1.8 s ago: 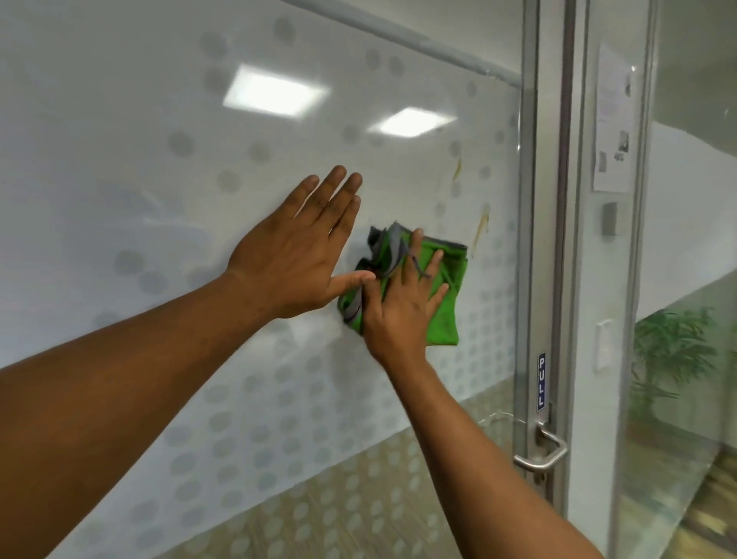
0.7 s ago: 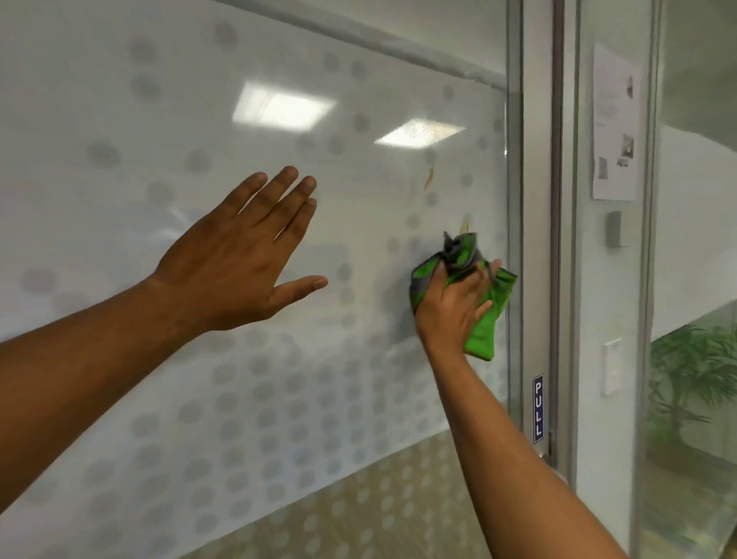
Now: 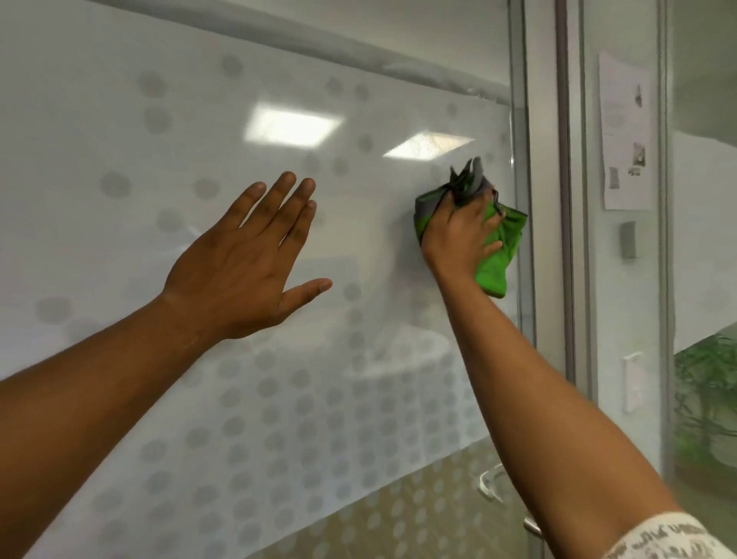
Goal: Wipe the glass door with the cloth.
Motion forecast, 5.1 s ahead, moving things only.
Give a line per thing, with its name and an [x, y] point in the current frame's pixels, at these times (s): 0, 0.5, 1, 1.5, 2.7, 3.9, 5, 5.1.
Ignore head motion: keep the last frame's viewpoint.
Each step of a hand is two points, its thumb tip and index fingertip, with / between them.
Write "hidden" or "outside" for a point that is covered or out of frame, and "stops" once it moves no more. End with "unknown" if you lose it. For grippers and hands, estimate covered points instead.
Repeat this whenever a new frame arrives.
green and grey cloth: [472, 228] [419, 206] [370, 137] [345, 208] [274, 235] [398, 375] [290, 526] [320, 472]
left hand: [327, 278]/[309, 191] [328, 276]/[308, 192] [203, 257]/[180, 156] [189, 256]/[153, 155] [121, 266]/[61, 146] [264, 397]/[258, 296] [261, 401]/[253, 298] [259, 416]/[252, 306]
right hand: [454, 193]/[489, 187] [379, 186]/[406, 150] [315, 96]/[349, 75] [287, 194]/[316, 153] [204, 226]/[224, 169] [347, 351]/[386, 321] [223, 522]/[271, 455] [265, 459]/[307, 406]

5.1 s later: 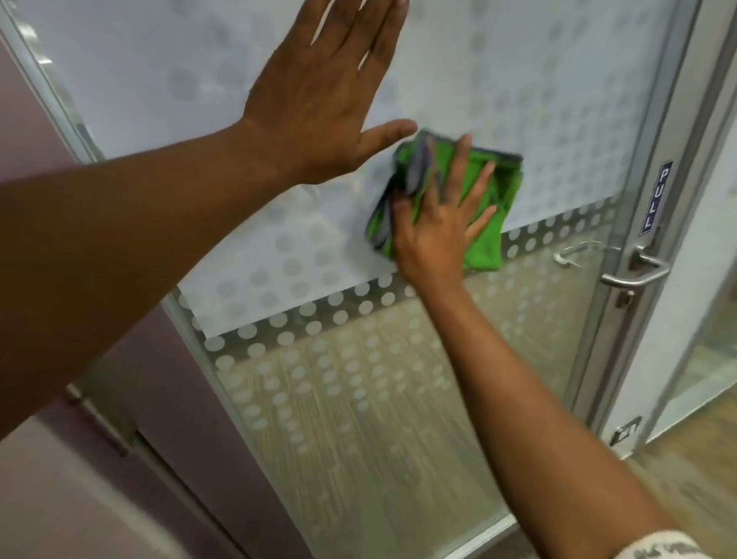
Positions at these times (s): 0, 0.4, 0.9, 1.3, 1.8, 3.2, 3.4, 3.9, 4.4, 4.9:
green and grey cloth: [447, 203] [447, 330] [409, 280] [452, 270] [487, 268] [421, 325] [482, 253] [450, 89] [321, 65] outside
left hand: [419, 110]/outside [410, 257]/[420, 163] [413, 248]/[418, 158] [442, 266]/[452, 176] [467, 267]/[477, 180] [467, 269]/[475, 184] [477, 257]/[477, 171] [419, 121]/outside outside outside
right hand: [397, 191]/[430, 146] [427, 299]/[468, 282] [359, 268]/[395, 228] [402, 243]/[436, 219] [462, 235]/[503, 221] [395, 296]/[438, 275] [444, 226]/[484, 203] [376, 71]/[422, 16] [225, 104]/[224, 35] outside

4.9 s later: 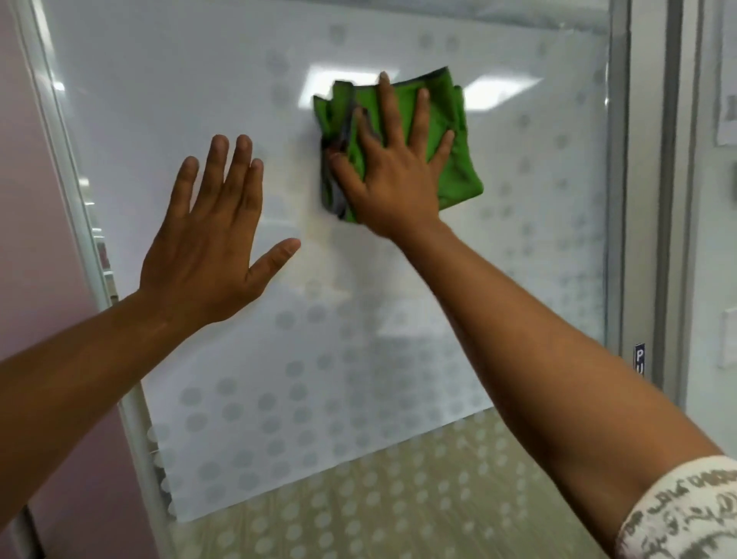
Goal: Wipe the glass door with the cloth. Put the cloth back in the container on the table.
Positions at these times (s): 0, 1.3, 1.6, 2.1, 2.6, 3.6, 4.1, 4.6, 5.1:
green and grey cloth: [397, 145] [377, 362] [480, 435] outside outside outside outside outside hidden
left hand: [291, 237]/[252, 154] [313, 256]/[268, 168] [424, 356]/[377, 269] [630, 426]/[587, 421] outside outside outside outside unknown
right hand: [335, 155]/[353, 111] [390, 336]/[370, 325] [528, 391]/[479, 375] outside outside outside outside outside unknown

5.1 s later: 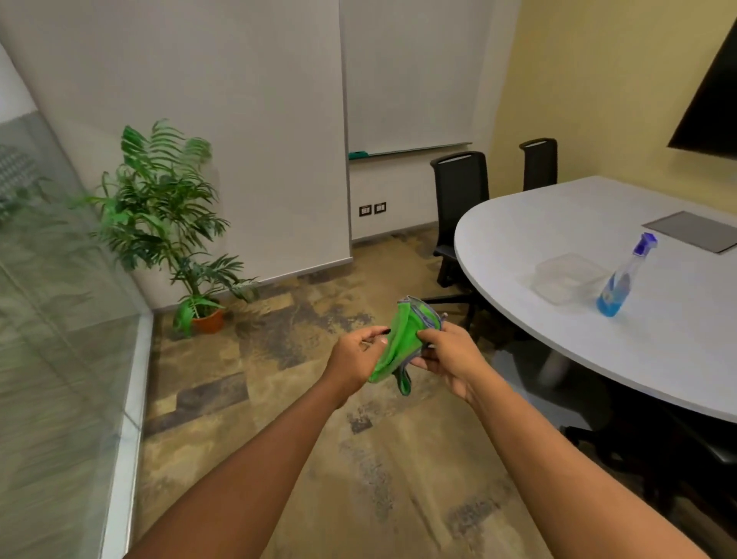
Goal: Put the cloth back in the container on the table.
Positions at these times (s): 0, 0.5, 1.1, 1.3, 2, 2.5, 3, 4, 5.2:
green and grey cloth: [405, 340] [418, 290] [483, 243] [510, 231] [548, 237] [565, 250] [571, 264] [561, 280] [562, 287]
left hand: [381, 338]/[389, 333] [407, 294]/[417, 285] [472, 235]/[467, 237] [483, 226]/[488, 251] [539, 223]/[537, 226] [551, 238]/[552, 241] [560, 252]/[555, 253] [551, 270]/[555, 273] [618, 269]/[632, 268]
right hand: [418, 336]/[410, 329] [419, 277]/[421, 272] [498, 239]/[494, 236] [525, 233]/[522, 228] [567, 234]/[566, 238] [588, 248]/[586, 250] [594, 268]/[591, 268] [568, 280]/[574, 282] [616, 270]/[638, 277]

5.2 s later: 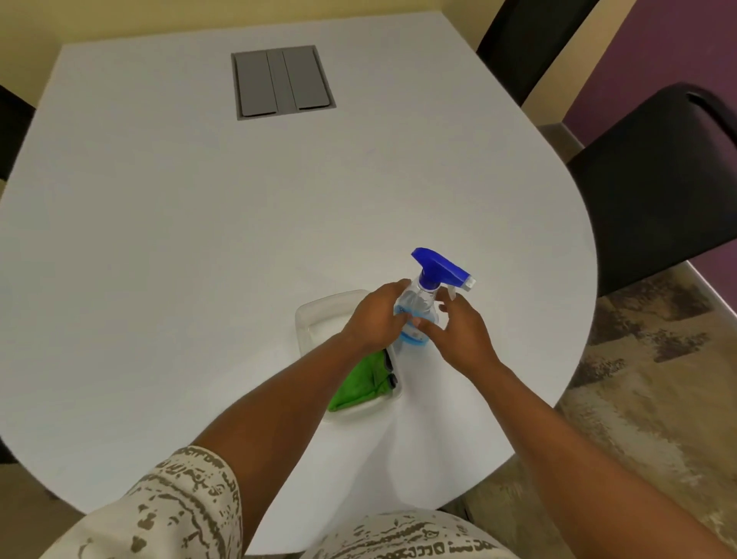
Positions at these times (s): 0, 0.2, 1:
spray bottle with blue trigger: [423, 300] [422, 295] [327, 295]
left hand: [410, 309]/[408, 281] [411, 304]/[407, 278] [323, 312]/[306, 288]
right hand: [414, 317]/[432, 292] [423, 306]/[428, 289] [335, 306]/[328, 284]

